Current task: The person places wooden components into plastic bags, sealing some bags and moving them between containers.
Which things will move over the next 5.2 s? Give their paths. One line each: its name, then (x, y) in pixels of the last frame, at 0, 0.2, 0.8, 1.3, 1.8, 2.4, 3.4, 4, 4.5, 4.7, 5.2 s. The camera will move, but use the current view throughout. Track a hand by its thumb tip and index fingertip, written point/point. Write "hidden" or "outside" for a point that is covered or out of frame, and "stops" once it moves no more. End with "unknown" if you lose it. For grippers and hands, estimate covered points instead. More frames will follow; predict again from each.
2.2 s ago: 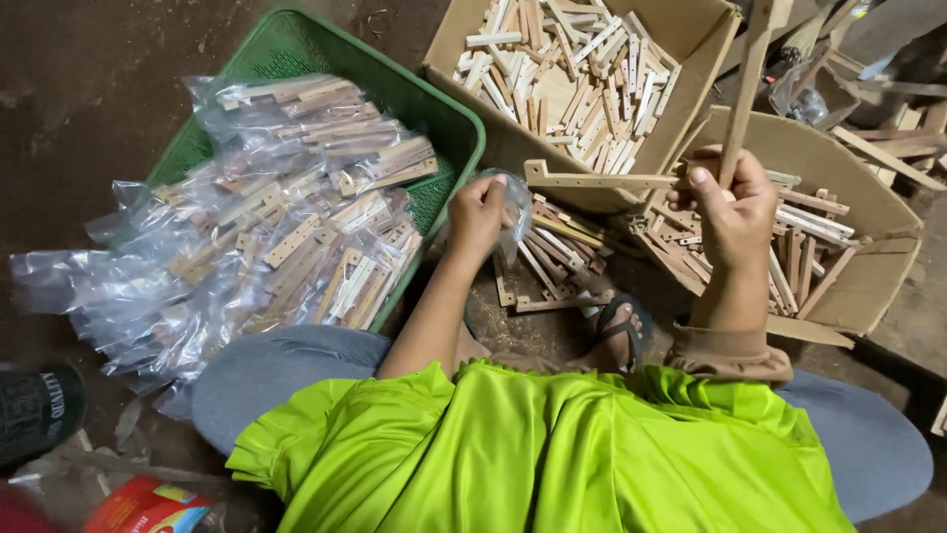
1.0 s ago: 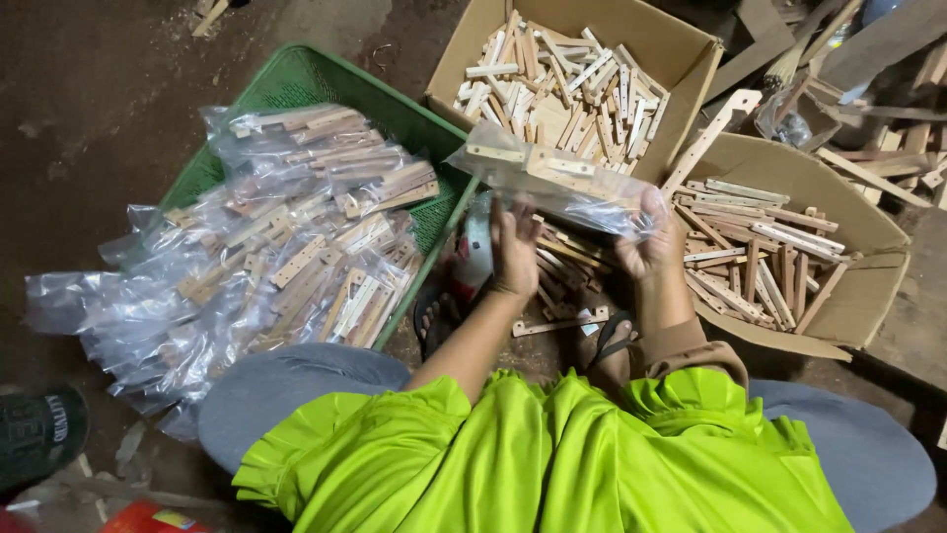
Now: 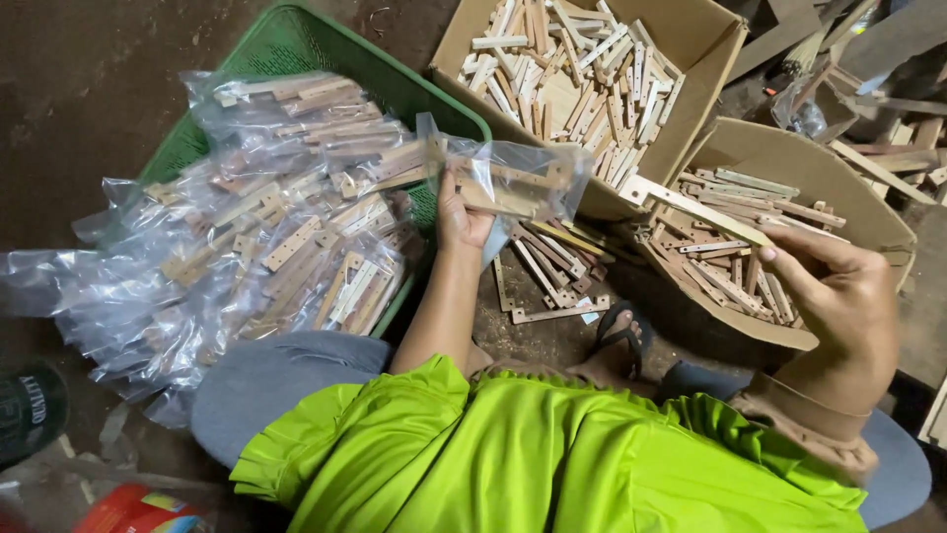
clear plastic bag of wooden parts: (503, 175) (516, 176) (514, 167) (547, 199) (549, 210) (611, 249) (539, 260) (385, 134) (356, 182) (381, 176) (381, 176)
long wooden piece with holes: (500, 167) (506, 165) (515, 160) (541, 196) (546, 207) hidden hidden hidden hidden hidden hidden
long wooden piece with holes: (695, 210) (649, 203) (644, 178) (569, 197) (560, 188) hidden hidden hidden hidden hidden hidden
red and white packet of plastic bags: (540, 253) (540, 253) (540, 253) (540, 253) (540, 253) (540, 253) (540, 253) (540, 253) (467, 215) (448, 208) (506, 210)
left hand: (446, 166)/(457, 157) (462, 164)/(473, 153) (469, 158)/(477, 154) (492, 168)/(506, 149) (526, 198)/(517, 188) (621, 244)/(595, 205) (554, 298)/(554, 228) (396, 115)/(400, 116) (293, 178)/(280, 171) (465, 184)/(453, 194) (529, 238)/(517, 244)
right hand: (758, 256)/(764, 229) (713, 246)/(716, 217) (686, 229)/(691, 209) (645, 226)/(645, 194) (623, 233)/(620, 186) (633, 223)/(624, 213) (554, 273)/(558, 266) (527, 236)/(534, 218) (501, 210)/(504, 204) (494, 235)/(499, 224) (522, 240)/(529, 249)

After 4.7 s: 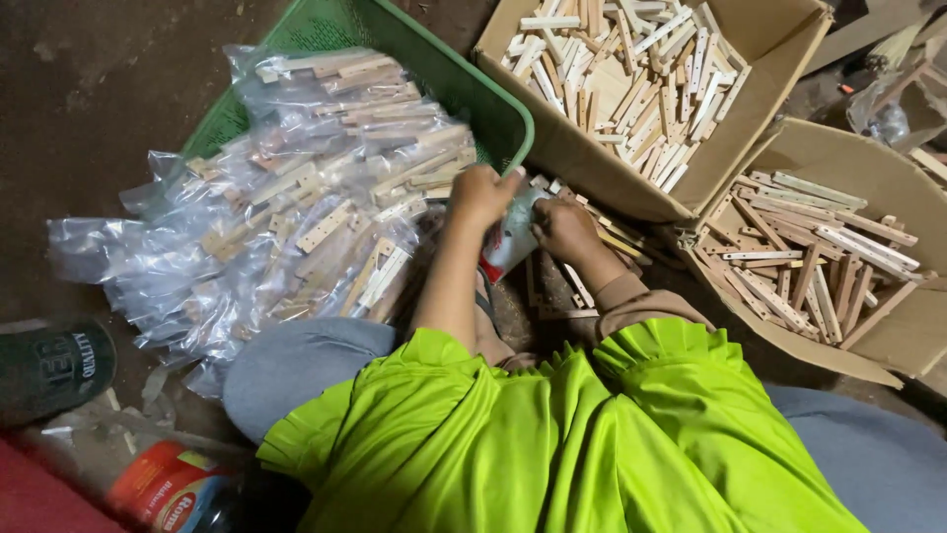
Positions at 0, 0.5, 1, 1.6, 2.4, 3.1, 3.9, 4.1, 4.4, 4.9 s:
red and white packet of plastic bags: (512, 232) (557, 226) (565, 237) (552, 226) (558, 231) (552, 238) (531, 224) (535, 215) (508, 227) (507, 212)
bunch of empty clear plastic bags: hidden hidden hidden hidden hidden hidden (709, 328) (704, 237) (569, 251) (558, 237)
left hand: (507, 175)/(494, 184) (568, 235)/(555, 240) (551, 282)/(524, 212) (529, 272)/(515, 212) (523, 247)/(525, 214) (556, 235)/(541, 197) (518, 216)/(523, 194) (520, 209)/(519, 195) (512, 237)/(512, 235) (539, 236)/(518, 231)
right hand: (531, 228)/(537, 216) (559, 234)/(564, 243) (563, 227)/(567, 225) (542, 237)/(549, 238) (553, 223)/(552, 223) (550, 209)/(562, 220) (605, 173)/(611, 163) (654, 162)/(659, 154) (543, 242)/(545, 241) (537, 280)/(535, 258)

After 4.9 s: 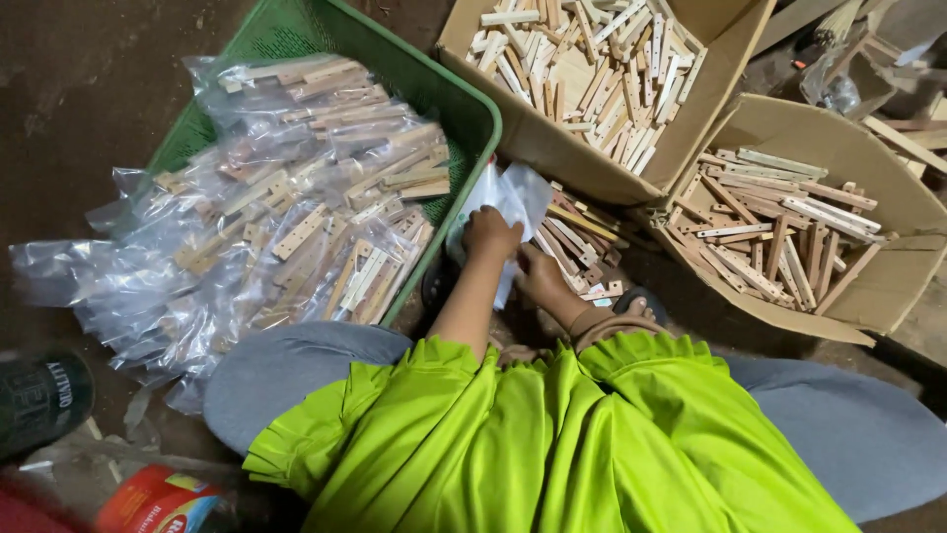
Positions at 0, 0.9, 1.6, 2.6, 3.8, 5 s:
bunch of empty clear plastic bags: (511, 215) (534, 286) stops
single clear plastic bag: hidden (508, 183) (548, 220) (537, 222) (538, 212) (541, 190)
left hand: (513, 229)/(493, 226) (492, 227)/(480, 208) (550, 195)/(555, 190) (500, 197)/(498, 202) (559, 202)/(563, 204) (520, 194)/(517, 173)
right hand: (515, 272)/(510, 250) (543, 171)/(553, 180) (545, 211)/(556, 219) (614, 189)/(574, 174) (569, 207)/(585, 218) (569, 263)/(560, 232)

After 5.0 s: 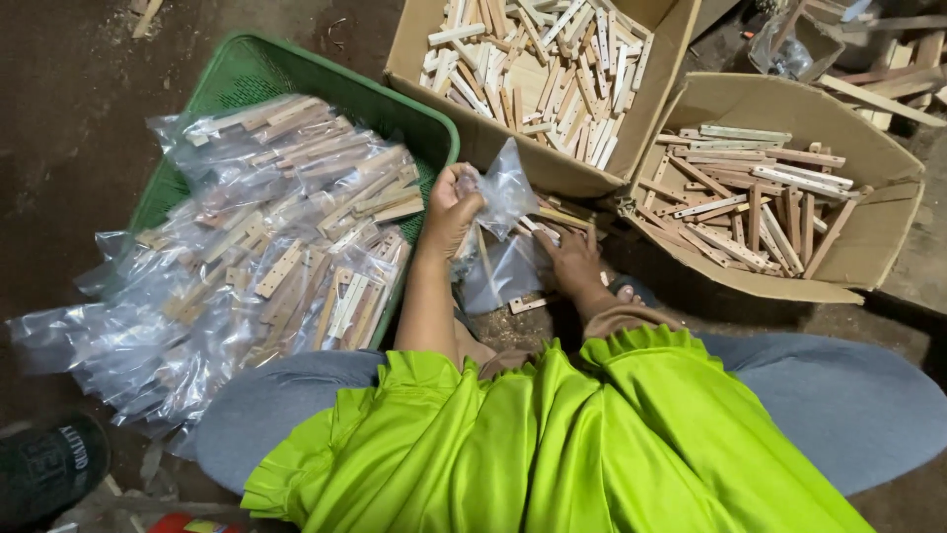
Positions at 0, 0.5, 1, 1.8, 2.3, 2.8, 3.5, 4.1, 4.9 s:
bunch of empty clear plastic bags: (499, 274) (519, 227) (485, 270) stops
single clear plastic bag: (500, 190) (454, 152) (483, 166) (519, 200) (532, 189) (526, 200) (518, 202) (494, 206) (501, 182)
brown wooden sticks: hidden hidden hidden hidden hidden (653, 197) (684, 144) (517, 177) hidden
left hand: (480, 196)/(474, 176) (438, 161)/(434, 151) (486, 181)/(485, 170) (509, 191)/(520, 170) (524, 180)/(527, 168) (516, 184)/(520, 178) (503, 185)/(503, 181) (479, 179)/(481, 171) (491, 160)/(486, 147)
right hand: (548, 257)/(535, 228) (552, 213)/(550, 210) (540, 204)/(533, 197) (663, 165)/(662, 158) (642, 218)/(641, 211) (631, 214)/(630, 208) (699, 133)/(715, 113) (535, 183)/(545, 162) (578, 124)/(587, 116)

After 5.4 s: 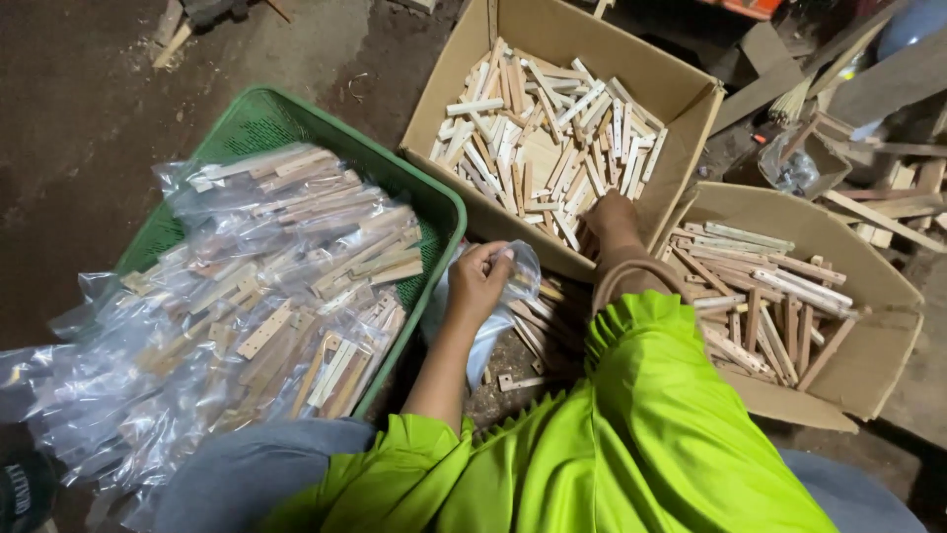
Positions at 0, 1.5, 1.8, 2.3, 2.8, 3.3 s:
single clear plastic bag: (515, 274) (507, 287) (499, 286) stops
short pale wooden sticks: (595, 215) (520, 292) (497, 292) stops
left hand: (509, 257)/(507, 247) (496, 264)/(498, 257) (485, 262)/(486, 256) (480, 263)/(481, 257) (476, 266)/(478, 260) (471, 270)/(474, 260)
right hand: (593, 221)/(603, 214) (513, 300)/(519, 275) (561, 337)/(575, 335) (567, 346)/(573, 331) (561, 341)/(558, 311) (567, 322)/(571, 303)

